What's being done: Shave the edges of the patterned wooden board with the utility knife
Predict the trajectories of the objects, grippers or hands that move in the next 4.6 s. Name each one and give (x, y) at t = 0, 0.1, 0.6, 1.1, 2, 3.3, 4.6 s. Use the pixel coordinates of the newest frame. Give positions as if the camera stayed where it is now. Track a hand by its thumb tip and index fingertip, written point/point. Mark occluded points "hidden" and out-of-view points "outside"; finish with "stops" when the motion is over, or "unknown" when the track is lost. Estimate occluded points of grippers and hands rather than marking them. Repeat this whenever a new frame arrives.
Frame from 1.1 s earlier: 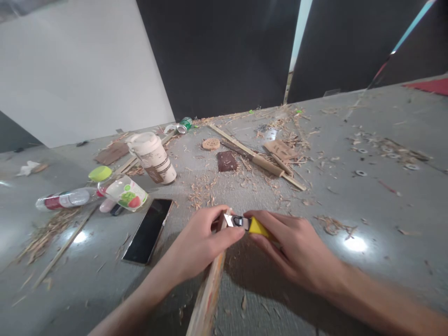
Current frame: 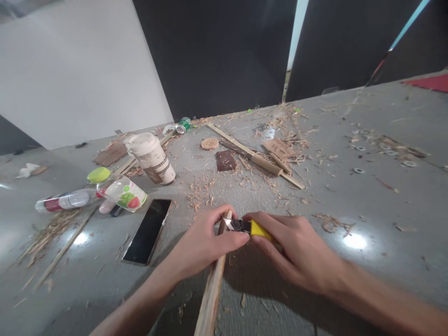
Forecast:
yellow and black utility knife: (254, 229) (254, 227) (253, 226) (251, 224) (261, 223) (260, 226) (258, 227)
left hand: (248, 234)/(237, 232) (248, 233)/(237, 231) (248, 227)/(238, 228) (246, 224)/(231, 237) (251, 231)/(234, 236) stops
right hand: (254, 236)/(250, 234) (253, 235)/(249, 233) (253, 233)/(247, 222) (252, 231)/(248, 220) (258, 232)/(260, 233) (257, 233)/(273, 242) (255, 233)/(268, 242)

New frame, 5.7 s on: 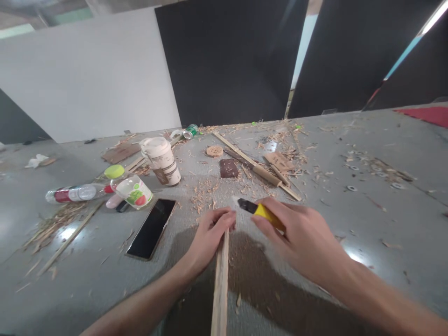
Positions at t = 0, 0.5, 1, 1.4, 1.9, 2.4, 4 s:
patterned wooden board: (221, 283) (223, 248) (226, 291) (216, 266) (221, 268) (223, 268) (227, 273)
yellow and black utility knife: (261, 212) (255, 204) (247, 191) (251, 206) (255, 228) (252, 229) (259, 213)
left hand: (236, 213)/(230, 231) (230, 212)/(228, 231) (237, 208)/(234, 230) (231, 204)/(228, 213) (243, 233)/(231, 221) (239, 226)/(227, 223) (235, 217)/(228, 229)

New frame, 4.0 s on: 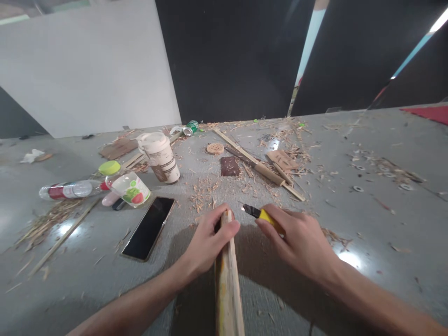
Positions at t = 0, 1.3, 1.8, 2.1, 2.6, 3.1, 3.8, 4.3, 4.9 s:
patterned wooden board: (228, 280) (232, 218) (217, 253) (209, 268) (234, 278) (230, 282) (228, 283) (227, 280) (228, 278)
yellow and black utility knife: (262, 216) (278, 202) (271, 212) (267, 221) (264, 233) (262, 236) (259, 239) (258, 236) (257, 235)
left hand: (238, 220)/(229, 232) (204, 192)/(200, 206) (241, 235)/(255, 208) (239, 227)/(247, 224) (252, 242)/(241, 239) (253, 245)/(239, 244) (256, 249)/(235, 244) (256, 243)/(236, 240) (253, 240)/(235, 238)
right hand: (259, 222)/(269, 230) (270, 203)/(281, 223) (259, 214)/(259, 226) (255, 225)/(250, 222) (262, 237)/(272, 242) (262, 243)/(269, 246) (259, 246)/(262, 246) (262, 241)/(258, 234) (259, 241)/(259, 237)

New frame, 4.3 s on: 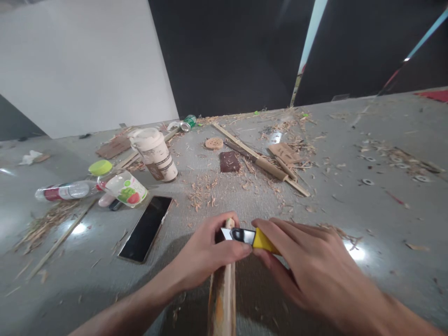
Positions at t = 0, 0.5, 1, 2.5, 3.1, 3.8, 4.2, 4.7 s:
patterned wooden board: (223, 289) (224, 287) (229, 283) (220, 281) (220, 285) (224, 286) (228, 283) (230, 278)
yellow and black utility knife: (258, 239) (257, 238) (258, 231) (260, 219) (271, 223) (263, 232) (263, 226) (262, 216)
left hand: (255, 248)/(233, 244) (251, 243)/(233, 241) (220, 211)/(228, 233) (220, 200)/(222, 221) (215, 212)/(225, 226) (218, 211)/(223, 230) (215, 204)/(216, 227) (213, 203)/(220, 223)
right hand: (262, 245)/(258, 236) (259, 244)/(259, 239) (260, 237)/(266, 239) (255, 227)/(268, 228) (267, 230)/(275, 238) (259, 237)/(271, 236) (259, 233)/(272, 234) (266, 211)/(278, 216)

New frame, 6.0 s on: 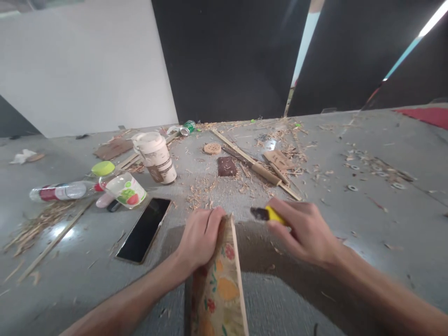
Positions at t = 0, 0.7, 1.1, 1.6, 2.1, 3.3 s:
patterned wooden board: (220, 283) (225, 293) (218, 284) (226, 287) (220, 280) (221, 282)
yellow and black utility knife: (270, 215) (272, 192) (261, 228) (263, 228) (264, 221) (258, 228)
left hand: (216, 212)/(224, 223) (222, 220)/(231, 236) (220, 208)/(220, 230) (224, 213)/(226, 236) (218, 206)/(221, 224) (220, 210)/(220, 231)
right hand: (268, 220)/(278, 225) (270, 196)/(280, 205) (256, 235)/(266, 238) (258, 233)/(267, 229) (259, 227)/(271, 232) (254, 235)/(266, 238)

